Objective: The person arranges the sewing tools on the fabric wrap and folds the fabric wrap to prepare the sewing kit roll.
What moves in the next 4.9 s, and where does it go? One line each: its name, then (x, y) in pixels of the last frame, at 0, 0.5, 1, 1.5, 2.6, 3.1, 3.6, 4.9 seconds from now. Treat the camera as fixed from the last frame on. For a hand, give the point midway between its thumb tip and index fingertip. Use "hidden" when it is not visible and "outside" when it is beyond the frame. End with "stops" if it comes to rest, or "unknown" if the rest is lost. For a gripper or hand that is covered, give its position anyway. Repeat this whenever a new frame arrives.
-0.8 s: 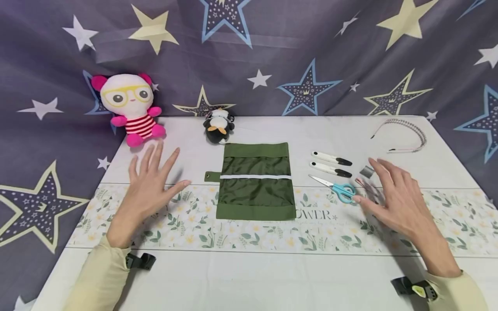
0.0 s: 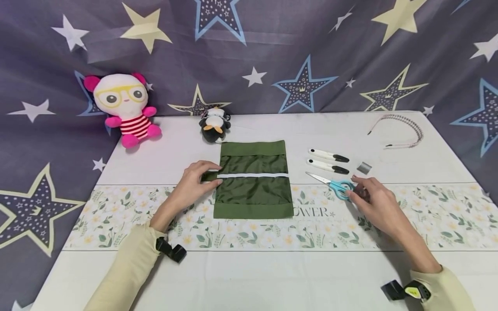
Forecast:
blue-handled scissors: (332, 184) (332, 184) (331, 184) (327, 180) (316, 162) (302, 156) (290, 154) (281, 153)
right hand: (345, 185) (343, 185) (342, 184) (340, 177) (329, 152) (312, 145) (299, 142) (286, 137)

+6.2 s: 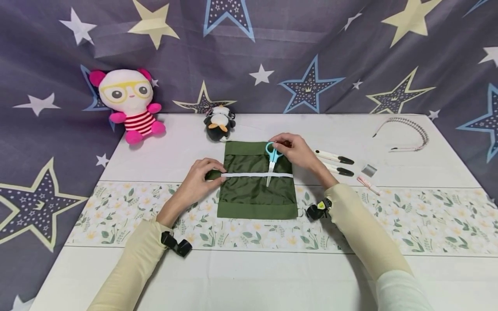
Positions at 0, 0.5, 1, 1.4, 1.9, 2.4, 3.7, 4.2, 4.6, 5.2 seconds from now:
right hand: (267, 144) (264, 148) (262, 151) (261, 155) (261, 157) (263, 155) (340, 159) (345, 170) stops

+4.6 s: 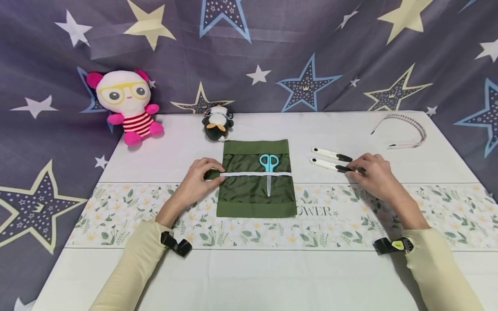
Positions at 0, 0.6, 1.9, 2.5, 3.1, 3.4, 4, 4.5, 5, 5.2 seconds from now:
white thread snips with black cap: (331, 166) (330, 166) (328, 160) (329, 160) (330, 160) (332, 159) (336, 155) (333, 152) (326, 149) (324, 148)
right hand: (341, 171) (341, 170) (341, 158) (341, 158) (342, 156) (344, 153) (345, 145) (332, 143) (322, 139) (322, 141)

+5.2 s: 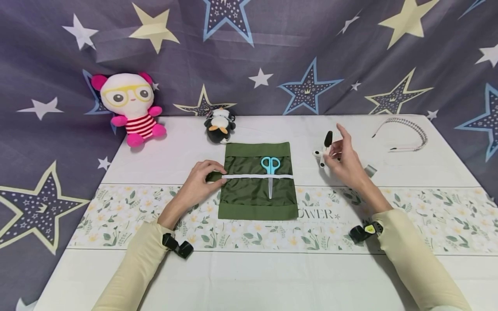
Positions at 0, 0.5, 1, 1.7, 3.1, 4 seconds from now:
white thread snips with black cap: (325, 150) (321, 150) (314, 147) (292, 156) (268, 147) (260, 157)
right hand: (323, 143) (317, 154) (312, 149) (296, 151) (267, 132) (257, 143)

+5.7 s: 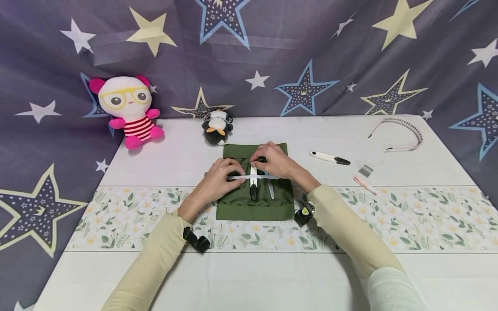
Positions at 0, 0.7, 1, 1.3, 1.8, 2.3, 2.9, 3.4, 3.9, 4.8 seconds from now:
white thread snips with black cap: (330, 158) (330, 158) (329, 158) (328, 157) (326, 157) (329, 153) (320, 148) (301, 150) (280, 150) (259, 152)
right hand: (246, 164) (261, 155) (292, 147) (306, 150) (308, 152) (313, 140) (315, 128) (300, 131) (282, 132) (260, 135)

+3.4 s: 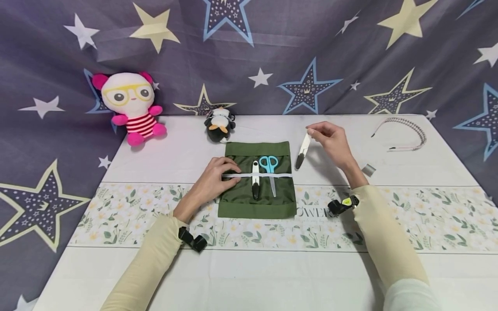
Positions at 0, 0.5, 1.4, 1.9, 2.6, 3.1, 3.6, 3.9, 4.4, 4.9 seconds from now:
white thread snips with black cap: (304, 149) (283, 149) (261, 150) (254, 153) (251, 155) (249, 156) (246, 166) (245, 171) (245, 176) (244, 178)
right hand: (303, 129) (285, 130) (262, 134) (255, 137) (251, 139) (248, 141) (244, 149) (242, 153) (240, 159) (239, 160)

